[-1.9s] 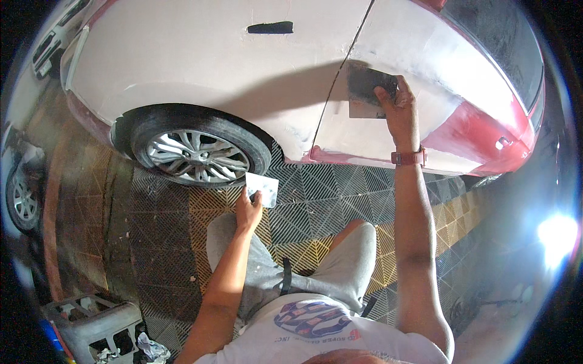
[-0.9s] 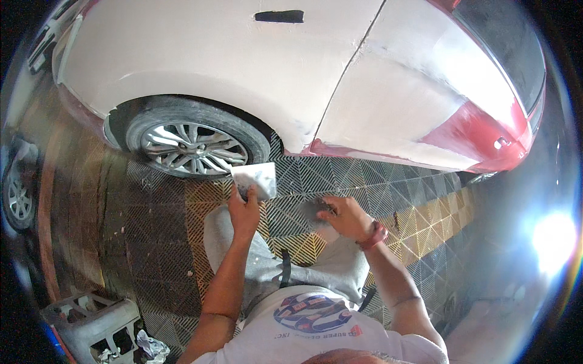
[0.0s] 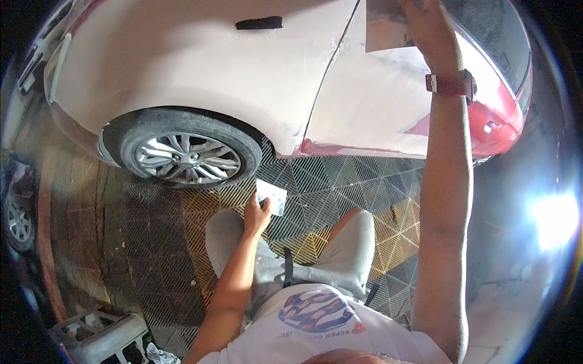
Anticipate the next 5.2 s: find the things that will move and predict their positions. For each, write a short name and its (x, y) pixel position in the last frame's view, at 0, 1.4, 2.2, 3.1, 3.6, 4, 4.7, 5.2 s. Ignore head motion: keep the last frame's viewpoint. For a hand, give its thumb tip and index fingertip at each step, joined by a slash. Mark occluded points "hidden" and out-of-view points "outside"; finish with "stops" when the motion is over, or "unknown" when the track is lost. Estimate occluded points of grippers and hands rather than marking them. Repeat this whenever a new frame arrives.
dark metal filler spreader with a pink-smeared end: (388, 23) (293, 222) (346, 205) (391, 210) (373, 180) (378, 158) (360, 157) (346, 156)
shiny metal filler spreader with a pale smeared edge: (271, 197) (292, 200) (363, 186) (412, 207) (274, 188) (211, 218) (201, 227) (201, 225)
left hand: (269, 200)/(259, 192) (283, 204)/(274, 193) (283, 197)/(290, 172) (383, 174)/(375, 169) (273, 181)/(262, 178) (201, 217)/(202, 215) (191, 227)/(191, 224) (191, 226)/(190, 224)
right hand: (406, 2)/outside (303, 215)/(303, 217) (363, 200)/(356, 206) (409, 217)/(402, 217) (377, 181)/(381, 172) (383, 162)/(383, 156) (372, 160)/(373, 153) (352, 159)/(353, 153)

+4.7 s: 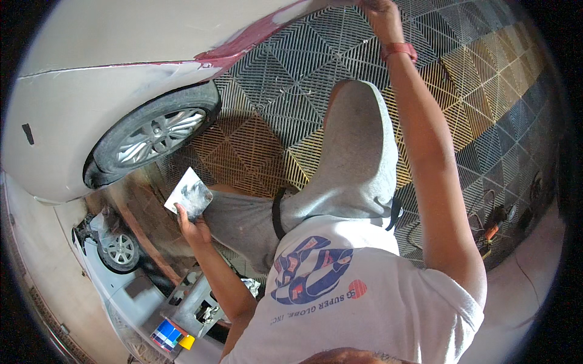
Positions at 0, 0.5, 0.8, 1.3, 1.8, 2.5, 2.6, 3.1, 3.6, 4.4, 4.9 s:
dark metal filler spreader with a pink-smeared end: (335, 9) (310, 20) outside (313, 13) (321, 4) outside outside (330, 5) (318, 61) hidden hidden
shiny metal filler spreader with a pale smeared edge: (189, 195) (189, 191) (189, 195) (188, 193) (190, 189) (188, 199) (189, 198) (196, 185) (219, 185) hidden hidden
left hand: (175, 206)/(182, 195) (176, 203)/(183, 194) (175, 207)/(182, 196) (175, 205)/(182, 196) (175, 200)/(182, 190) (173, 210)/(179, 200) (174, 208)/(179, 199) (180, 194)/(189, 186) (202, 191)/(211, 185) unknown
right hand: (361, 6)/outside (321, 20)/(318, 11) (383, 1)/outside (331, 12)/(328, 4) (339, 3)/outside outside outside (346, 5)/outside (325, 59)/(329, 53) unknown

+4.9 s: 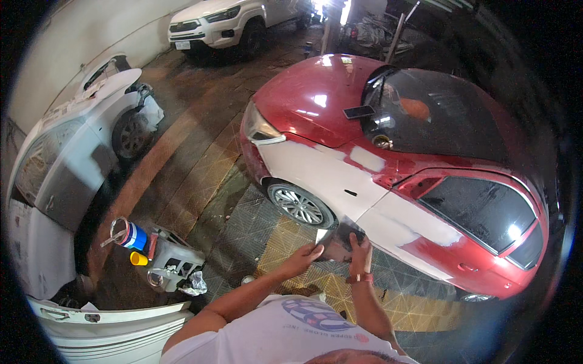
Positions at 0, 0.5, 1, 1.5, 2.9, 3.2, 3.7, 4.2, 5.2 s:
dark metal filler spreader with a pink-smeared end: (343, 241) (272, 237) (270, 218) (258, 227) (227, 146) (216, 133) (211, 115) (188, 113) (216, 98)
shiny metal filler spreader with a pale smeared edge: (322, 238) (250, 218) (235, 207) (236, 229) (191, 143) (202, 130) (189, 115) (176, 120) (197, 103)
left hand: (324, 249)/(326, 245) (255, 230)/(263, 229) (234, 219)/(237, 204) (239, 231)/(247, 228) (192, 147)/(189, 152) (205, 132)/(207, 141) (189, 120)/(190, 116) (175, 117)/(180, 124) (193, 101)/(200, 110)
right hand: (343, 239)/(345, 235) (285, 229)/(293, 226) (270, 217)/(267, 213) (270, 207)/(276, 202) (230, 139)/(235, 135) (219, 122)/(227, 123) (211, 111)/(208, 115) (190, 104)/(204, 105) (213, 93)/(224, 95)

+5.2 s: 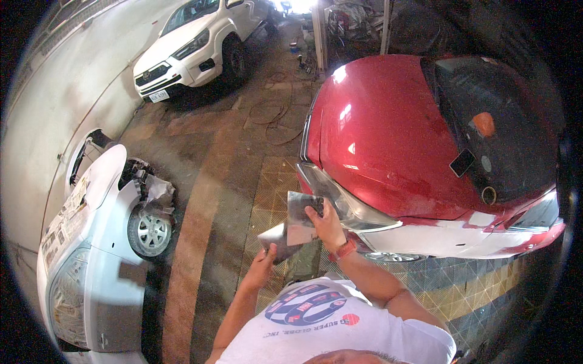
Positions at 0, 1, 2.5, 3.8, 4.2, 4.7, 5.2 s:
dark metal filler spreader with a pink-smeared end: (303, 217) (320, 219) (252, 207) (200, 251) (183, 237) (178, 231) (163, 235)
shiny metal filler spreader with a pale smeared edge: (277, 239) (298, 232) (240, 227) (187, 222) (171, 198) (167, 217) (164, 215)
left hand: (274, 245)/(282, 242) (299, 236)/(303, 231) (241, 222)/(244, 222) (180, 215)/(192, 213) (165, 195)/(171, 193) (161, 228)/(173, 225) (158, 215)/(172, 204)
right hand: (299, 216)/(309, 204) (320, 215)/(322, 208) (255, 198)/(271, 190) (208, 251)/(210, 253) (184, 236)/(190, 240) (179, 226)/(193, 228) (164, 226)/(174, 221)

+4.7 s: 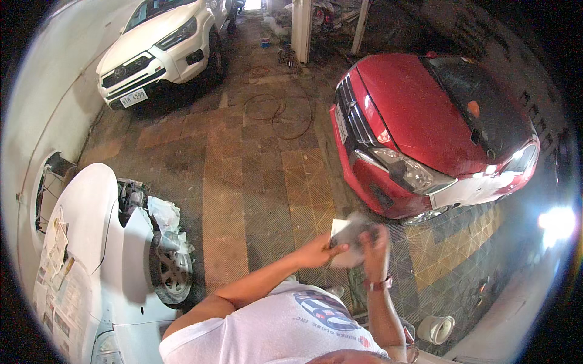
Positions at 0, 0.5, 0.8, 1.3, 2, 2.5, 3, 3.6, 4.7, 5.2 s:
dark metal filler spreader with a pink-smeared end: (353, 240) (349, 253) (374, 241) (363, 252) (422, 243) (435, 220) (423, 230) (432, 237) (435, 232) (427, 235)
shiny metal filler spreader with a pale smeared edge: (338, 229) (335, 229) (340, 231) (367, 234) (419, 234) (423, 222) (418, 253) (409, 216) (403, 193) (423, 226)
left hand: (347, 246)/(346, 236) (334, 232)/(333, 212) (338, 241)/(344, 228) (361, 236)/(365, 229) (428, 248)/(420, 241) (428, 237)/(420, 230) (419, 244)/(412, 239) (410, 228)/(405, 226) (405, 197)/(397, 191) (429, 237)/(422, 229)
right hand: (369, 230)/(378, 225) (362, 238)/(358, 228) (384, 233)/(378, 229) (371, 248)/(374, 234) (436, 231)/(436, 228) (442, 217)/(441, 214) (429, 222)/(431, 214) (433, 238)/(436, 224) (436, 232)/(435, 230) (437, 228)/(435, 228)

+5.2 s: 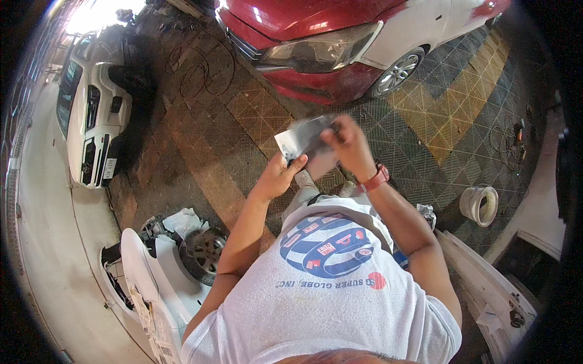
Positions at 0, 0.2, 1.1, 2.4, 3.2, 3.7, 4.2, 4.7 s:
dark metal filler spreader with a pink-smeared end: (319, 146) (309, 151) (362, 140) (249, 165) (231, 157) (255, 200) (300, 152) (323, 158)
shiny metal filler spreader with a pale smeared edge: (291, 143) (288, 144) (285, 135) (246, 158) (280, 161) (266, 175) (335, 156) (388, 161)
left hand: (305, 156)/(303, 142) (303, 164)/(304, 155) (283, 148)/(277, 135) (242, 184)/(256, 178) (226, 169)/(226, 144) (259, 190)/(271, 173) (283, 168)/(302, 155) (320, 172)/(317, 159)
right hand: (332, 127)/(335, 124) (321, 133)/(332, 125) (365, 143)/(365, 138) (265, 165)/(278, 151) (277, 158)/(299, 149) (271, 165)/(286, 148) (349, 152)/(351, 143) (398, 157)/(401, 145)

